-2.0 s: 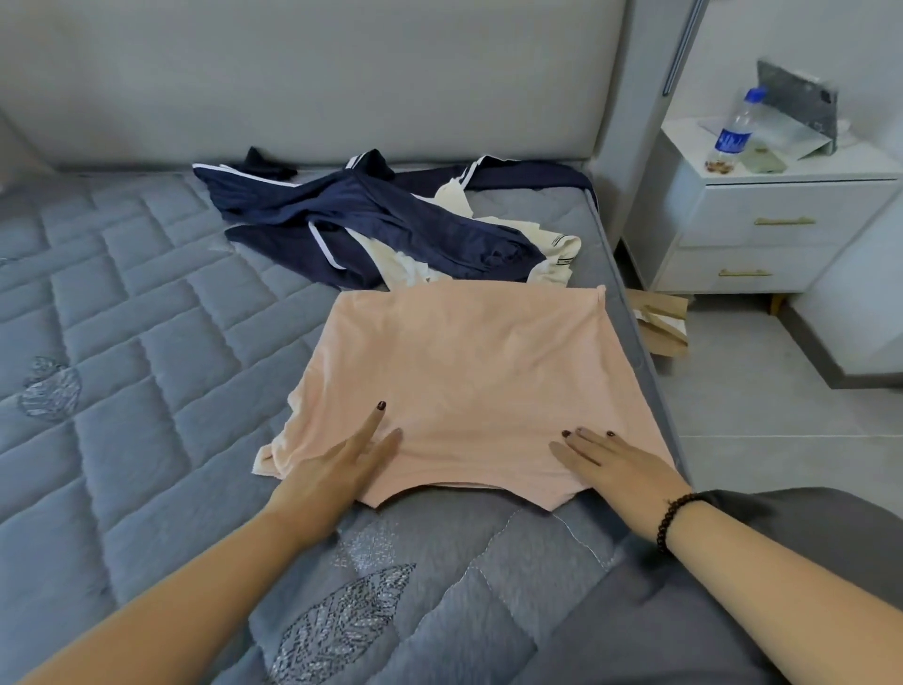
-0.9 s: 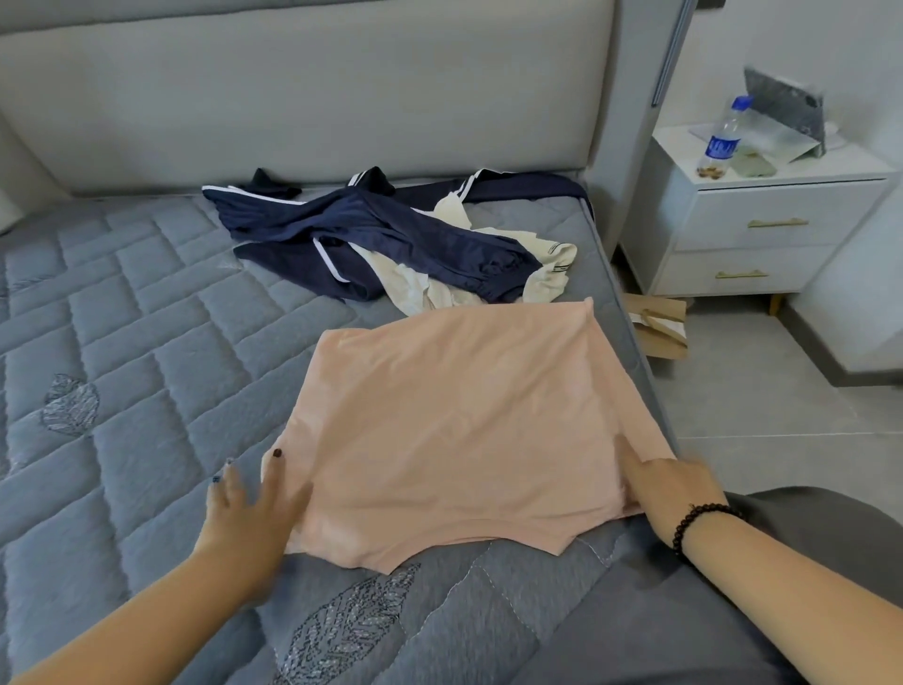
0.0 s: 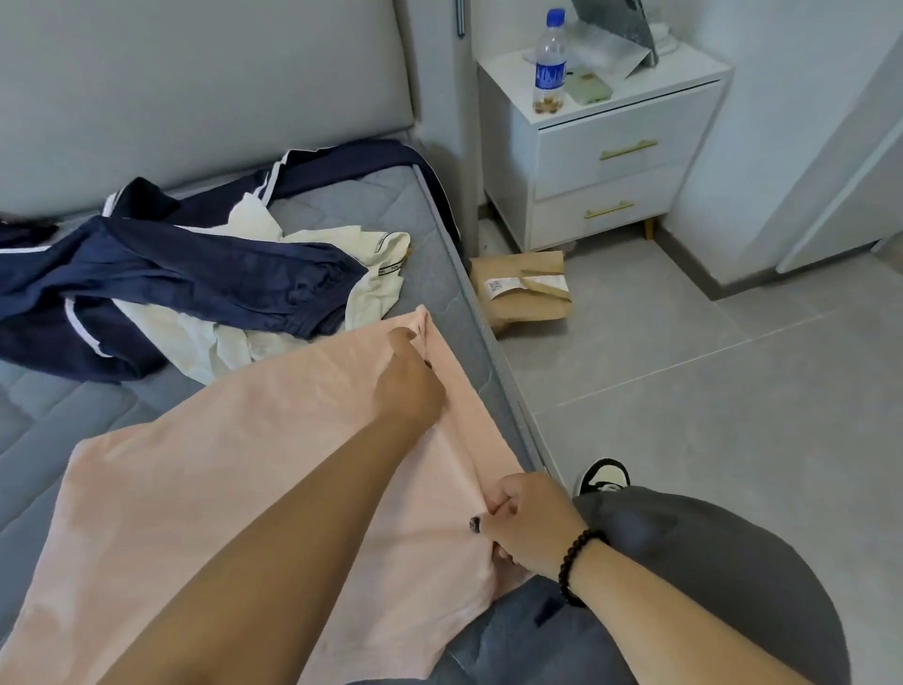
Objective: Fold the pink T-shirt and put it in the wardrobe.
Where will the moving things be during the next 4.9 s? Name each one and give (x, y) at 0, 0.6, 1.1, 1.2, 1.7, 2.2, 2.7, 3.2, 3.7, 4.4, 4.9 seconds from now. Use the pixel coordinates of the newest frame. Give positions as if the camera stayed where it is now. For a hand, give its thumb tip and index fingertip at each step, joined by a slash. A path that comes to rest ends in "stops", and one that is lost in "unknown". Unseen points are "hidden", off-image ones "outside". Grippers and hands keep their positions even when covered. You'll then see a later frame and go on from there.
pink T-shirt: (261, 473) (270, 452) (404, 474) (408, 469) (246, 545) (272, 534) (263, 551) (255, 578) (249, 679) (290, 498) (279, 499)
left hand: (419, 367)/(409, 340) (438, 364)/(415, 332) (451, 287)/(464, 265) (449, 267)/(470, 245) (231, 335)/(250, 325) (154, 467)/(156, 483) (154, 587)/(153, 613) outside outside (177, 526)/(151, 518) (152, 557)/(161, 582)
right hand: (474, 518)/(486, 524) (471, 497)/(505, 479) (577, 418)/(583, 427) (597, 400)/(597, 403) (281, 524)/(264, 494) (153, 659)/(141, 622) (368, 560)/(380, 513) (390, 592)/(400, 540) (406, 672)/(378, 667) (371, 445)/(387, 391) (402, 460)/(416, 492)

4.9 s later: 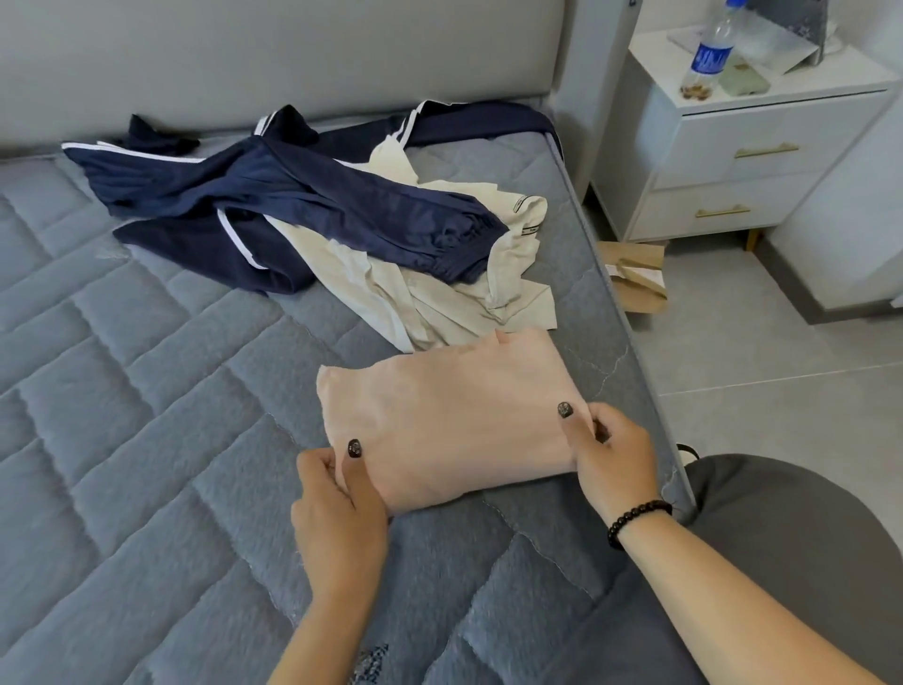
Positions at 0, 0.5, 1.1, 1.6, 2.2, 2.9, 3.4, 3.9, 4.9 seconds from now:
pink T-shirt: (451, 419) (456, 422) (455, 426) (459, 436) (749, 423) outside outside hidden hidden
left hand: (347, 445)/(348, 469) (424, 440)/(422, 395) (410, 410)/(334, 397) (401, 428)/(389, 441) (626, 370)/(621, 358) outside unknown
right hand: (563, 407)/(569, 439) (510, 424)/(484, 389) (500, 400)/(538, 349) (536, 395)/(541, 397) (870, 381)/(849, 377) outside outside unknown

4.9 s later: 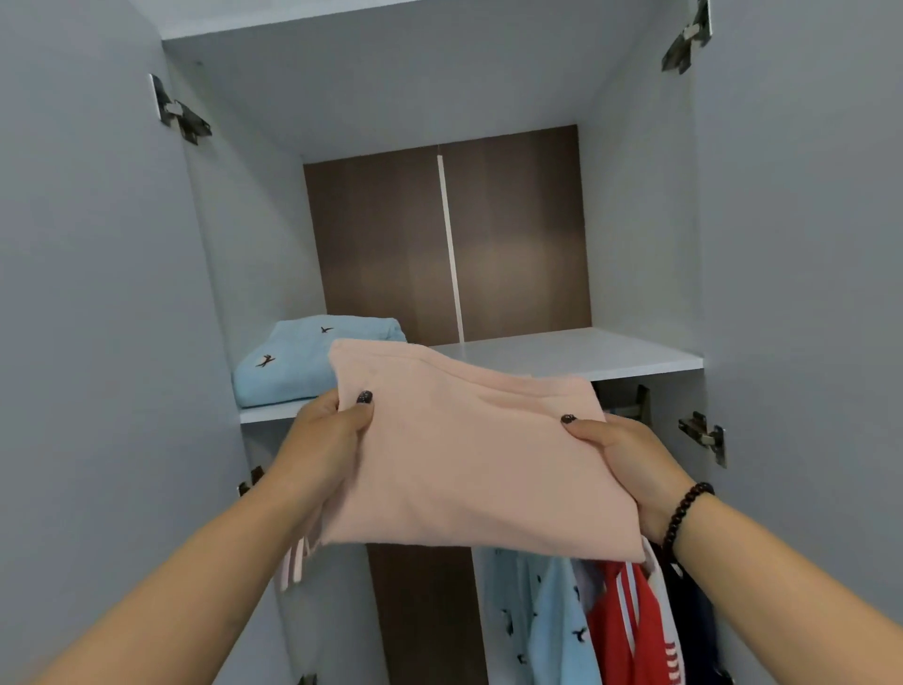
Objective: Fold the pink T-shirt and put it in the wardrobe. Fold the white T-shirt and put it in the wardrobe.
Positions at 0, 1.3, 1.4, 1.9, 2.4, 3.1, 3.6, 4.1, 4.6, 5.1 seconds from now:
pink T-shirt: (473, 459) (604, 358) (611, 354) (605, 342) (621, 336) (618, 340) (618, 340) hidden hidden hidden
left hand: (365, 393)/(382, 394) (595, 327)/(582, 332) (602, 325)/(589, 330) (587, 344)/(597, 338) (604, 342)/(614, 334) (550, 382)/(533, 343) (360, 568)/(338, 503) unknown
right hand: (562, 426)/(551, 428) (634, 353)/(652, 368) (651, 349)/(671, 363) (584, 345)/(605, 351) (609, 343)/(626, 341) (588, 370)/(593, 348) (410, 546)/(413, 497) outside unknown

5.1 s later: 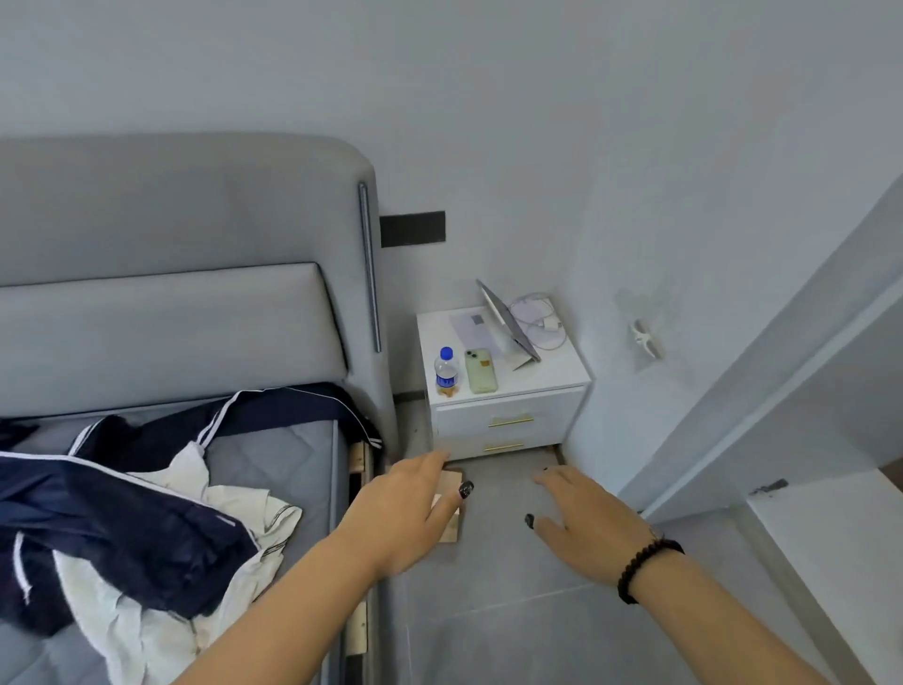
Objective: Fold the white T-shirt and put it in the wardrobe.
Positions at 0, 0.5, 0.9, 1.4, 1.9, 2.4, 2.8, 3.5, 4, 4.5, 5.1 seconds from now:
white printed T-shirt: (162, 628) (162, 628) (162, 628) (162, 628) (170, 637) (140, 665) outside outside outside outside outside
left hand: (464, 482)/(452, 440) (375, 574)/(370, 558) (313, 643)/(309, 620) outside/(208, 665) outside/(171, 638) (115, 675)/outside outside outside outside outside outside
right hand: (529, 505)/(528, 464) (439, 572)/(437, 544) (358, 633)/(356, 600) outside/(276, 677) outside outside/(179, 653) outside outside outside outside outside

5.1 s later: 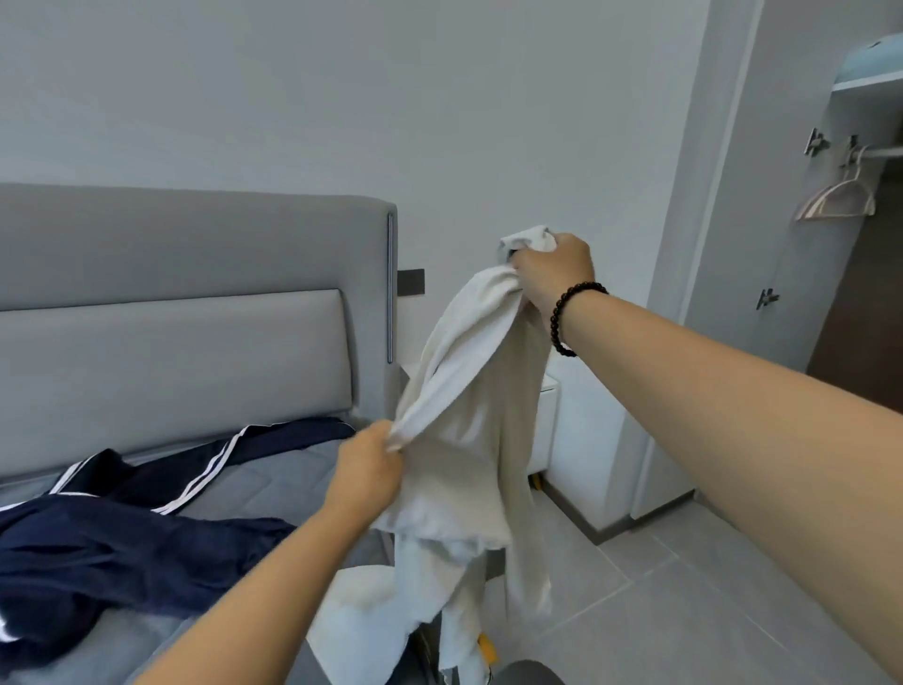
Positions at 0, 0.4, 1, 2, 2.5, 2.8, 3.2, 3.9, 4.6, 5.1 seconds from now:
white printed T-shirt: (459, 466) (431, 483) (459, 415) (485, 456) (595, 479) (578, 489) (565, 445) (567, 394) (604, 401) (605, 369)
left hand: (377, 446)/(395, 448) (359, 377)/(326, 346) (470, 457)/(369, 426) (459, 353)/(454, 343) (526, 421)/(540, 398) (508, 335)/(534, 342) (561, 254)/(580, 272) (521, 291)/(480, 252) (518, 348)/(502, 332) (337, 67)/(323, 128)
right hand: (521, 252)/(518, 247) (548, 305)/(535, 298) (472, 226)/(465, 221) (543, 418)/(537, 419) (583, 336)/(577, 330) (624, 337)/(618, 341) (612, 295)/(607, 305) (564, 217)/(546, 227) (653, 134)/(733, 138) outside

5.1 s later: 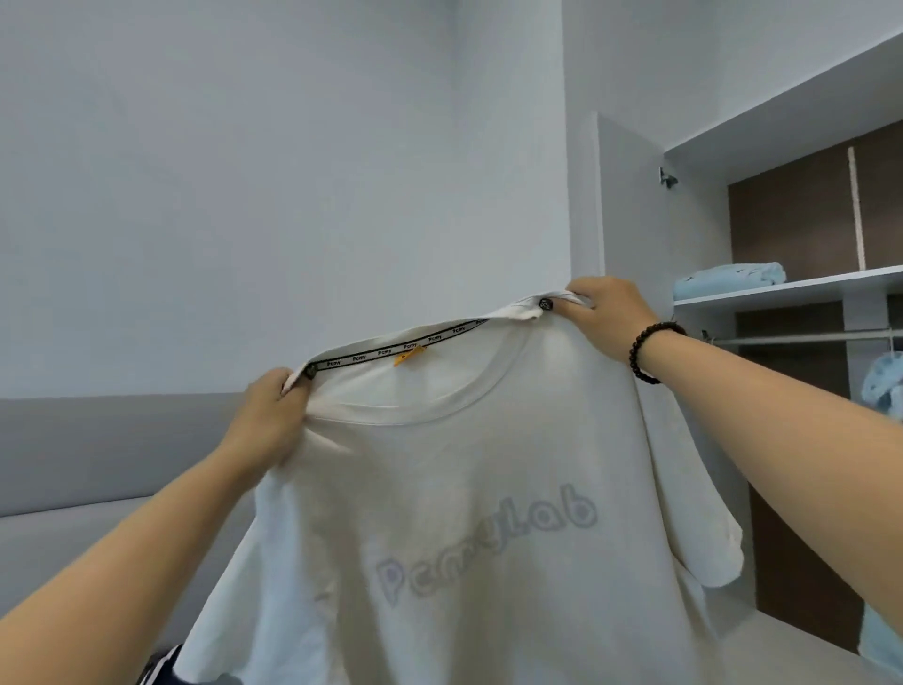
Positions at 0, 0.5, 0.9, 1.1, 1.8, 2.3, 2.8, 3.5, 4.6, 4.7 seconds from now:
white printed T-shirt: (487, 551) (379, 446) (130, 401) outside outside outside outside outside outside outside
left hand: (310, 365)/(298, 400) (109, 149)/(82, 167) outside outside outside outside outside outside outside outside
right hand: (548, 297)/(585, 318) (558, 165)/(564, 187) outside/(433, 20) (365, 48)/(334, 143) outside (196, 607)/(227, 600) outside outside outside outside

